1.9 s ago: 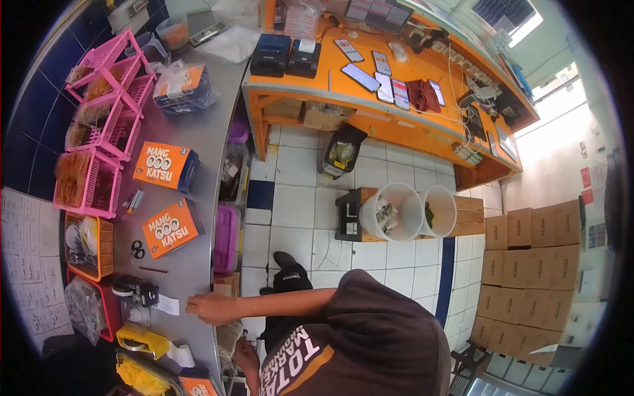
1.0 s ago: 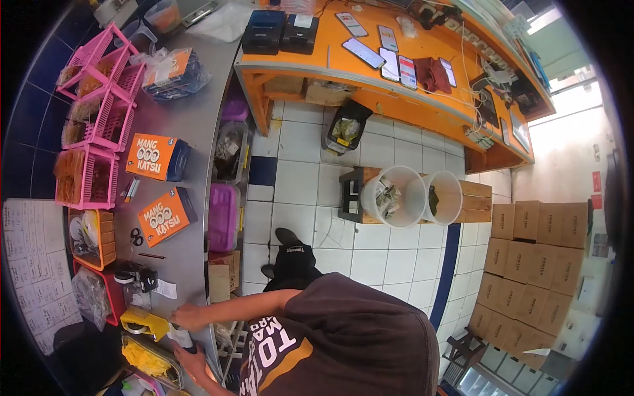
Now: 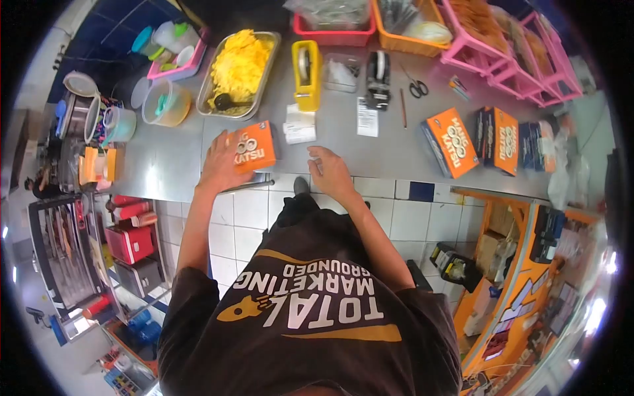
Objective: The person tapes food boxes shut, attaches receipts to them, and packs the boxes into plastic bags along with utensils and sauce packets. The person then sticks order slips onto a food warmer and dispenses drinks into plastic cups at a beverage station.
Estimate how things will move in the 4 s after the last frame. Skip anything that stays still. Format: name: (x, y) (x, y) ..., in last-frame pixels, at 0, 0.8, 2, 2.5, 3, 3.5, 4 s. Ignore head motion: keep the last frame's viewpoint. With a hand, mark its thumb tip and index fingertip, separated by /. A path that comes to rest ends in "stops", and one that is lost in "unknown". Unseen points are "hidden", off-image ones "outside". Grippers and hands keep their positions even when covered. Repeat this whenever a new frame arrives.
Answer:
small orange food box: (252, 148) (243, 131) (219, 142) (224, 148) (230, 140) (239, 140) (241, 135)
left hand: (250, 171)/(235, 130) (234, 156)/(247, 122) (208, 150)/(213, 151) (223, 162)/(219, 145) (225, 171)/(235, 135) (235, 168)/(244, 142) (246, 164)/(255, 137)
right hand: (310, 163)/(311, 150) (270, 142)/(275, 124) (268, 128)/(275, 134) (266, 140)/(269, 141) (260, 167)/(274, 147) (276, 157)/(280, 146) (302, 143)/(301, 140)

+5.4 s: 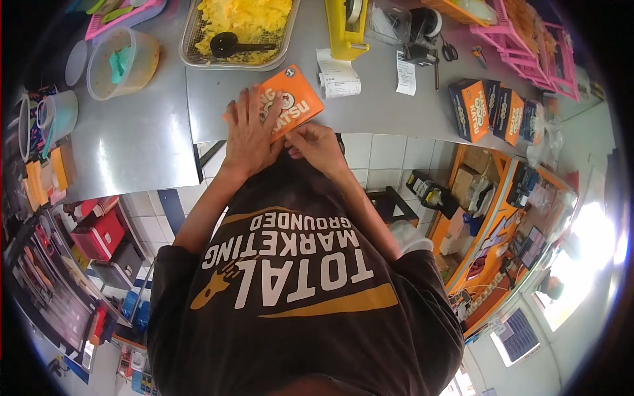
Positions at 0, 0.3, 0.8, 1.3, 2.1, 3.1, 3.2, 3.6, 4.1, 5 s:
small orange food box: (284, 101) (284, 101) (300, 112) (446, 127) (452, 115) (407, 114) (397, 113) stops
white paper receipt: (405, 74) (405, 74) (405, 74) (405, 74) (405, 74) (416, 108) (406, 112) stops
left hand: (280, 134)/(280, 93) (278, 136)/(281, 92) (295, 141)/(294, 93) (451, 138)/(443, 112) (457, 129)/(451, 113) (409, 115)/(407, 118) (399, 116)/(395, 121) (399, 117)/(393, 105) (404, 126)/(406, 98) (403, 128)/(404, 99)
right hand: (289, 133)/(288, 137) (289, 133)/(288, 134) (392, 140)/(394, 140) (540, 170)/(539, 169) (532, 162)/(532, 158) (424, 125)/(431, 100) (427, 114)/(433, 95) (434, 49)/(428, 50) (433, 60)/(429, 58) (401, 82)/(413, 65)

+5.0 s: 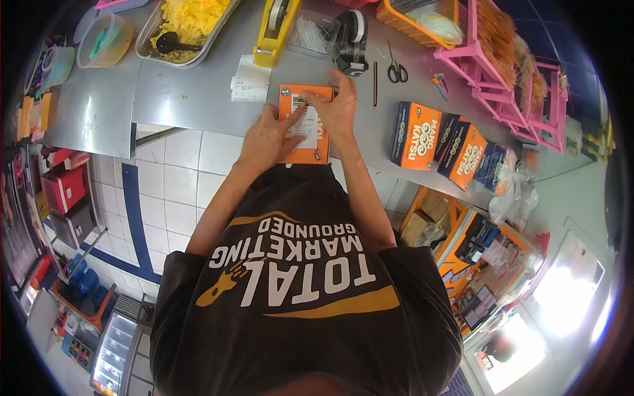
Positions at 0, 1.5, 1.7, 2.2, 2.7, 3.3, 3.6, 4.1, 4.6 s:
small orange food box: (304, 124) (304, 121) (303, 121) (288, 118) (300, 119) stops
left hand: (299, 139)/(303, 108) (299, 140)/(304, 107) (299, 140)/(304, 107) (297, 139)/(304, 109) (344, 152)/(340, 121) (385, 194)/(386, 181) (382, 197)/(382, 185) (370, 202)/(365, 192) (372, 203)/(369, 195)
right hand: (306, 90)/(325, 74) (310, 149)/(310, 147) (308, 148)/(312, 145) (325, 163)/(340, 162) (512, 227)/(512, 224) (529, 289)/(529, 290) (529, 280)/(529, 279) stops

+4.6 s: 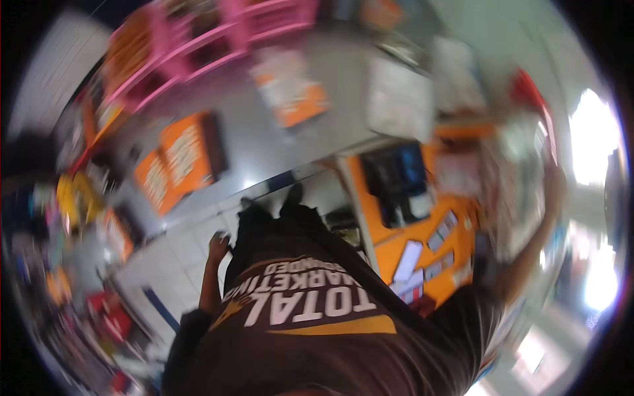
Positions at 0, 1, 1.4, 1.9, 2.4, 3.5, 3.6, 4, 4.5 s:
clear plastic bag: hidden (412, 291) (141, 293) (161, 280) (163, 304) (149, 314) (148, 308) (159, 301) (161, 305)
left hand: (228, 238)/(225, 232) (204, 242)/(203, 234) (141, 312)/(126, 267) (146, 288)/(146, 278) (142, 294)/(156, 302) (128, 328)/(126, 327) (133, 318)/(124, 317) (170, 313)/(165, 306) (156, 305)/(158, 303)
right hand: (545, 160)/(546, 164) (321, 191)/(327, 162) (116, 258)/(114, 240) (163, 248)/(168, 241) (164, 295)/(168, 289) (150, 295)/(151, 294) (149, 299)/(150, 297) (153, 295)/(157, 292) (152, 299)/(158, 292)

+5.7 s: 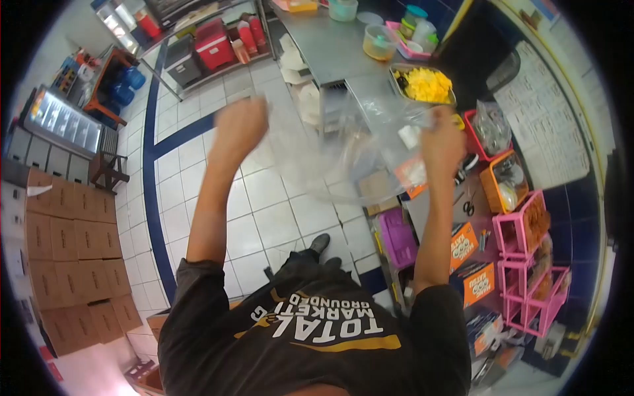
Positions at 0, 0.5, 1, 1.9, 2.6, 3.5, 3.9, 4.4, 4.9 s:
small orange food box: (413, 175) (413, 175) (413, 175) (413, 175) (441, 156) (431, 183) stops
large orange food box: (462, 246) (462, 246) (462, 246) (462, 246) (462, 246) (462, 246) (461, 247) (487, 227) (449, 210)
white paper receipt: (421, 171) (421, 171) (421, 171) (421, 171) (454, 141) (436, 173) (430, 183) stops
clear plastic bag: (342, 148) (330, 227) (400, 223) (407, 236) (457, 223) (448, 198) (439, 207) (433, 220) (457, 221)
left hand: (257, 135)/(260, 129) (294, 205)/(301, 199) (382, 180)/(382, 173) (393, 189)/(393, 180) (449, 164)/(473, 134) (426, 200)/(443, 168) (474, 254)/(483, 228) (490, 239)/(505, 213) (459, 220)/(458, 199)
right hand: (398, 153)/(400, 147) (384, 234)/(380, 232) (423, 273)/(426, 272) (429, 287)/(438, 290) (489, 233)/(480, 232) (465, 217)/(466, 221) (442, 247)/(440, 248) (440, 245)/(432, 251) (464, 246)/(465, 248)

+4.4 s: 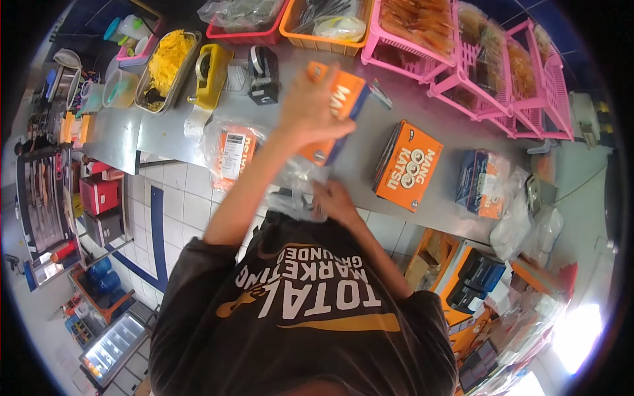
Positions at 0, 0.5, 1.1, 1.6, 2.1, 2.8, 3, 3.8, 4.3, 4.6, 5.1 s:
small orange food box: (234, 156) (234, 156) (234, 156) (234, 156) (234, 156) (234, 156) (234, 156) (234, 156) (239, 156) (249, 182) (373, 118)
large orange food box: (332, 112) (273, 152) (294, 158) (294, 158) hidden hidden hidden hidden hidden hidden hidden
large orange food box: (409, 165) (409, 165) (409, 165) (402, 154) (275, 169) (282, 144) (287, 158) stops
white paper receipt: (232, 155) (232, 155) (232, 155) (232, 155) (232, 155) (232, 155) (232, 155) (232, 155) (274, 142) (305, 133) (362, 120)
clear plastic bag: (277, 173) (283, 162) (328, 179) (294, 173) (306, 169) (254, 155) (264, 156) (258, 164) (252, 161) (259, 162) (298, 168)
left hand: (345, 128)/(332, 70) (292, 149)/(273, 124) (332, 173)/(316, 155) (413, 171)/(416, 117) (286, 179)/(275, 126) (299, 148)/(264, 106) (269, 160)/(252, 136) (253, 175)/(255, 168) (250, 153)/(229, 123) (254, 179)/(247, 131) (398, 122)/(371, 82)
right hand: (312, 184)/(315, 192) (326, 169)/(333, 166) (355, 194)/(358, 192) (342, 207)/(334, 211) (353, 156)/(334, 150) (292, 199)/(287, 204) (332, 168)/(319, 158) (287, 174)/(306, 144) (276, 163)/(284, 154) (291, 162)/(296, 150) (329, 220)/(324, 222)

